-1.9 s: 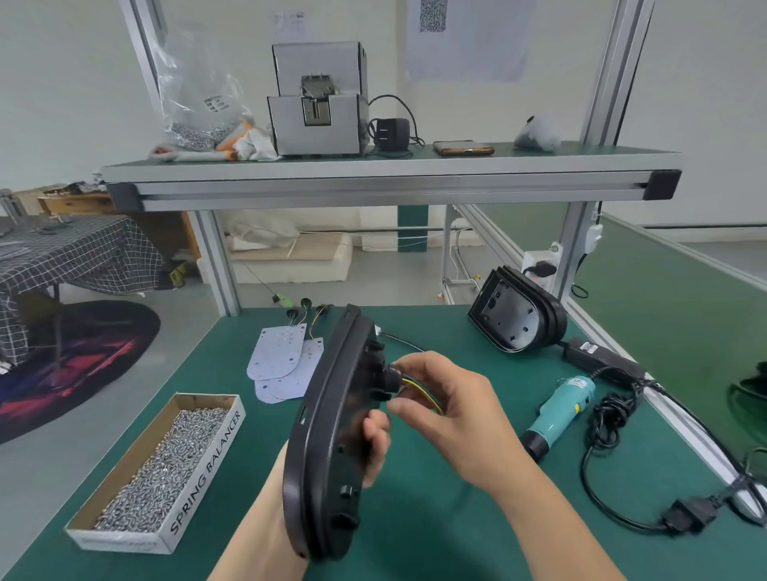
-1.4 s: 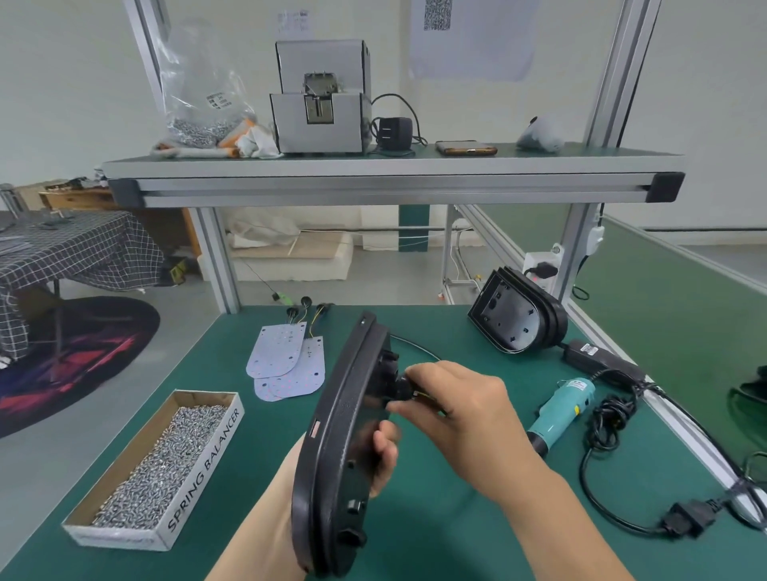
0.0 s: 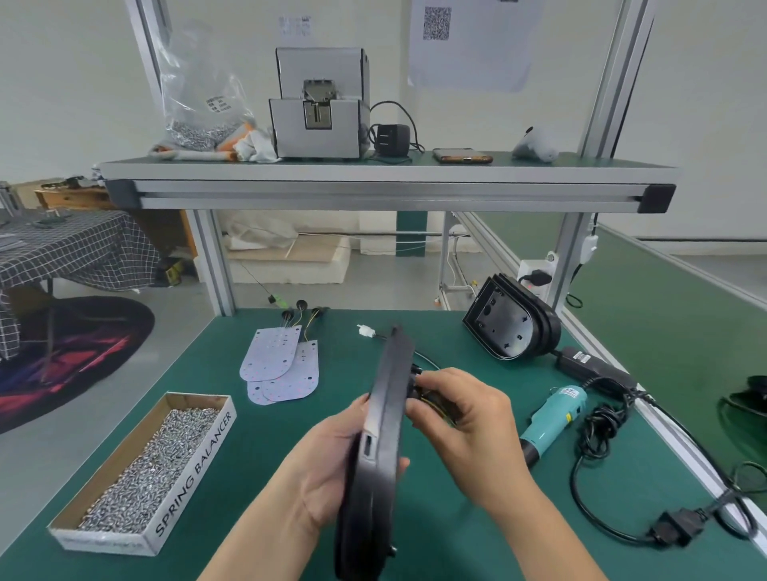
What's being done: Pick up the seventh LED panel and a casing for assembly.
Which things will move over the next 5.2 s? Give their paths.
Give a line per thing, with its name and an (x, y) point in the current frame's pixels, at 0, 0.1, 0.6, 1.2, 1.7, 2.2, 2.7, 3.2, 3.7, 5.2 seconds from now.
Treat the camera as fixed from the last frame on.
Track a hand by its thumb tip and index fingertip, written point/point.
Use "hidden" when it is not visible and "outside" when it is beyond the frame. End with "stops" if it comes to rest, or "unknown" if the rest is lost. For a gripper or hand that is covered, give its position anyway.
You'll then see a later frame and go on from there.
black casing with white LED panel and cable: (376, 455) (384, 455) (384, 450) (393, 453) (374, 461) stops
left hand: (393, 415)/(405, 418) (396, 391)/(405, 383) (383, 412)/(378, 379) (392, 410)/(390, 378) (365, 407)/(359, 395) (316, 383)/(309, 389) (182, 446)/(181, 420) (170, 449)/(177, 452) (175, 439)/(182, 440) (199, 403)/(198, 400)
right hand: (405, 399)/(402, 382) (405, 405)/(405, 356) (394, 431)/(390, 388) (408, 423)/(391, 383) (406, 433)/(427, 461) (414, 447)/(413, 405) (418, 443)/(394, 408) (419, 445)/(395, 413) (416, 443)/(395, 413) (413, 450)/(398, 413)

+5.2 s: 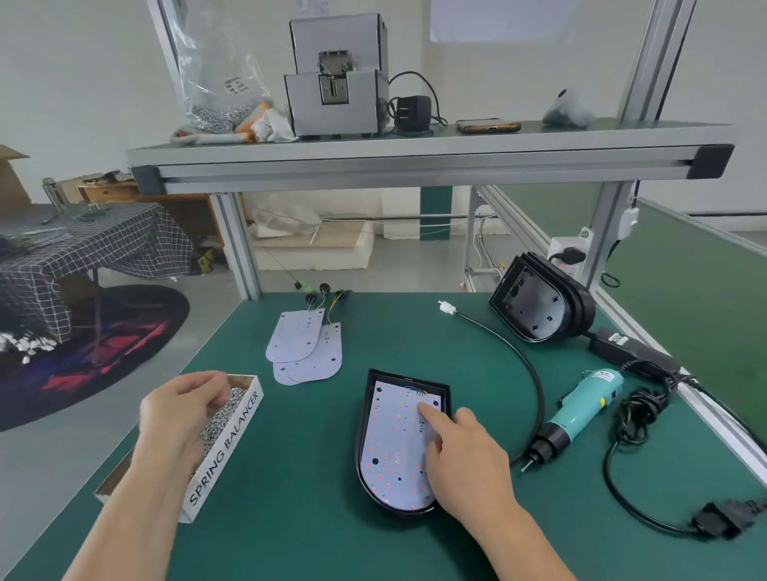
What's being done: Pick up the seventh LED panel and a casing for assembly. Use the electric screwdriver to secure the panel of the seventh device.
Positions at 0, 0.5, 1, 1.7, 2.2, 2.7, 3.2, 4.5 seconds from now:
teal electric screwdriver: (578, 413) (578, 413) (581, 398) (541, 316) (516, 319) (521, 319) (516, 316) (484, 314)
left hand: (227, 382)/(226, 379) (419, 388)/(422, 386) (417, 395)/(416, 391) (416, 394)/(419, 390) (414, 393)/(422, 390) (417, 393)/(424, 391) (419, 393)/(425, 392) (425, 408)/(413, 404)
right hand: (436, 432)/(421, 394) (485, 388)/(482, 377) (558, 397)/(577, 395) (514, 285)/(532, 294) (489, 296)/(501, 307) (494, 298)/(507, 306) (489, 294)/(499, 304) (457, 304)/(466, 319)

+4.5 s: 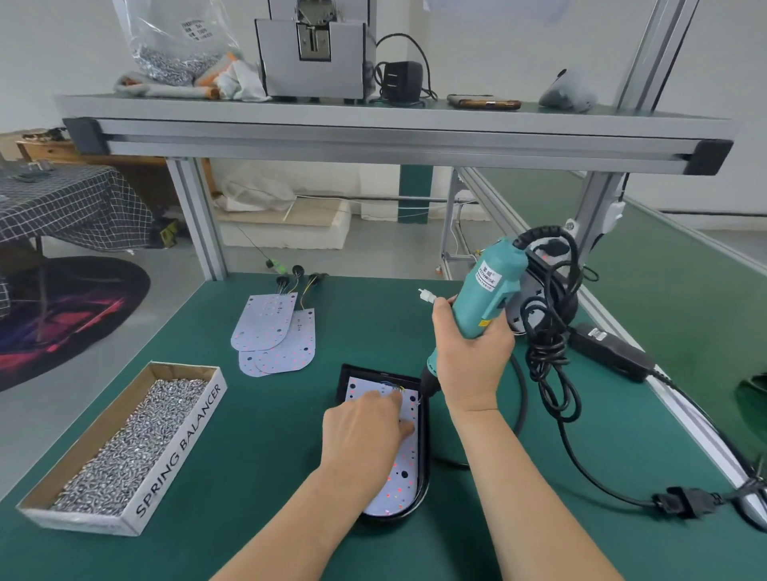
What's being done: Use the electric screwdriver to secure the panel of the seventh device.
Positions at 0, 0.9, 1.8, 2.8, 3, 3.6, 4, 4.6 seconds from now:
black casing with white LED panel and cable: (386, 443) (387, 443) (384, 442) (363, 445) stops
teal electric screwdriver: (476, 311) (460, 314) (510, 320) (522, 396) (523, 394) (527, 392) (534, 384) (521, 375)
left hand: (404, 405)/(391, 400) (405, 405)/(394, 394) (406, 409)/(395, 398) (364, 444)/(374, 442) (367, 439)/(373, 442) (367, 448)/(375, 449) (374, 444)/(381, 438) (321, 409)/(287, 447)
right hand: (444, 297)/(452, 313) (429, 301)/(442, 318) (473, 293)/(475, 305) (497, 342)/(501, 366) (498, 341)/(501, 366) (498, 336)/(506, 364) (505, 333)/(514, 356) (483, 329)/(489, 352)

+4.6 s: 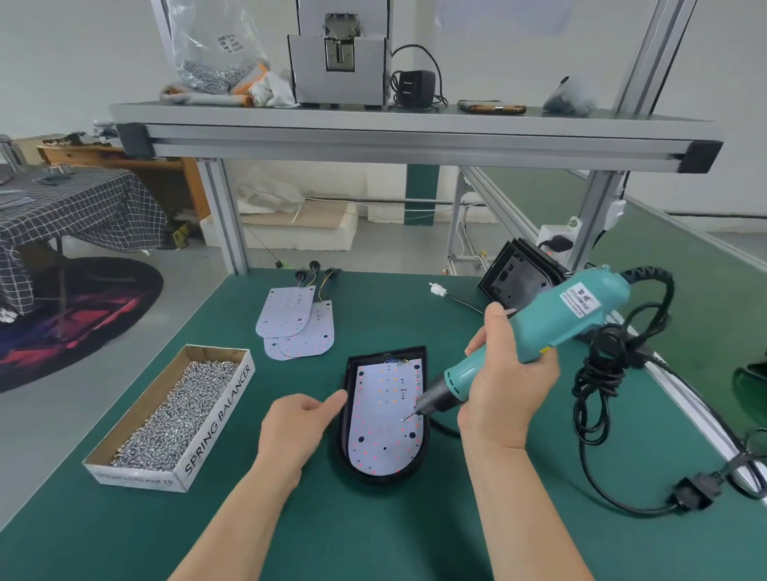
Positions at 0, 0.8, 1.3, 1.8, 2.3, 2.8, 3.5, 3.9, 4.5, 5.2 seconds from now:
teal electric screwdriver: (527, 338) (463, 348) (450, 341) (483, 340) (539, 351) (547, 342) (549, 344) (549, 343) (548, 353) (553, 338)
left hand: (344, 386)/(315, 418) (391, 415)/(363, 418) (394, 412)/(359, 417) (393, 411)/(360, 419) (341, 400)/(353, 390) (393, 389)/(396, 401) (395, 415)/(402, 407) (397, 419)/(400, 408) (406, 411)/(405, 405) (347, 382)/(339, 399)
right hand: (494, 306)/(499, 326) (427, 330)/(434, 348) (413, 328)/(432, 358) (444, 321)/(445, 341) (528, 310)/(526, 333) (533, 297)/(528, 319) (530, 302)/(524, 332) (528, 299)/(517, 328) (540, 311)/(538, 331) (538, 301)/(541, 317)

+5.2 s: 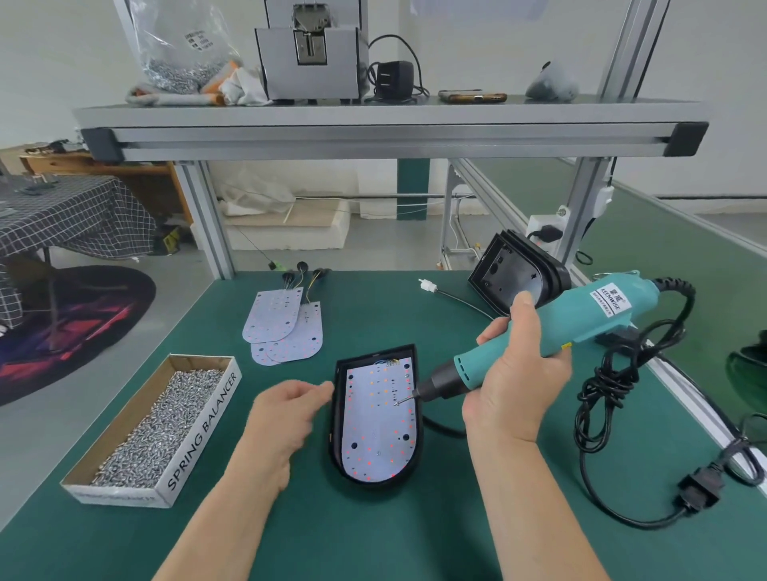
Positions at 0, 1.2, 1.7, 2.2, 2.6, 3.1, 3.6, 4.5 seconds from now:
black casing with white LED panel and cable: (376, 417) (409, 420) (408, 420) (408, 422) (413, 422) (415, 423) (417, 419) (420, 424)
teal electric screwdriver: (539, 333) (427, 281) (421, 281) (421, 284) (463, 271) (593, 365) (580, 375) (591, 383)
left hand: (334, 386)/(326, 403) (398, 407)/(397, 407) (398, 405)/(397, 406) (397, 406)/(395, 408) (398, 408)/(393, 408) (395, 413)/(396, 413) (391, 402)/(385, 414) (395, 386)/(382, 409)
right hand: (522, 296)/(527, 312) (402, 263)/(413, 286) (393, 267)/(408, 294) (392, 272)/(405, 301) (437, 250)/(440, 268) (574, 334)/(596, 347) (553, 354)/(577, 336) (445, 407)/(454, 419)

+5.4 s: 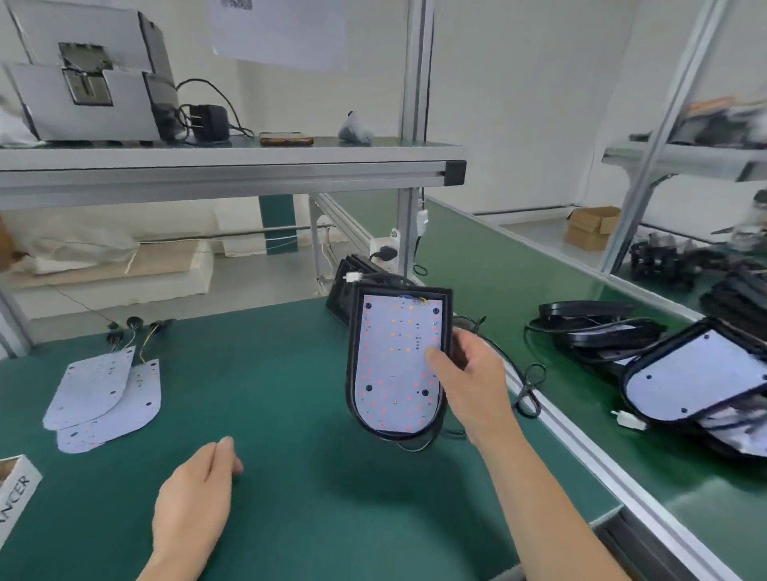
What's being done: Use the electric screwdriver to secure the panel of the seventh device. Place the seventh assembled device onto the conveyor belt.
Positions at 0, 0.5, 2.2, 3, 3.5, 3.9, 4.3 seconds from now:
black casing with white LED panel and cable: (399, 361) hidden outside hidden hidden hidden hidden

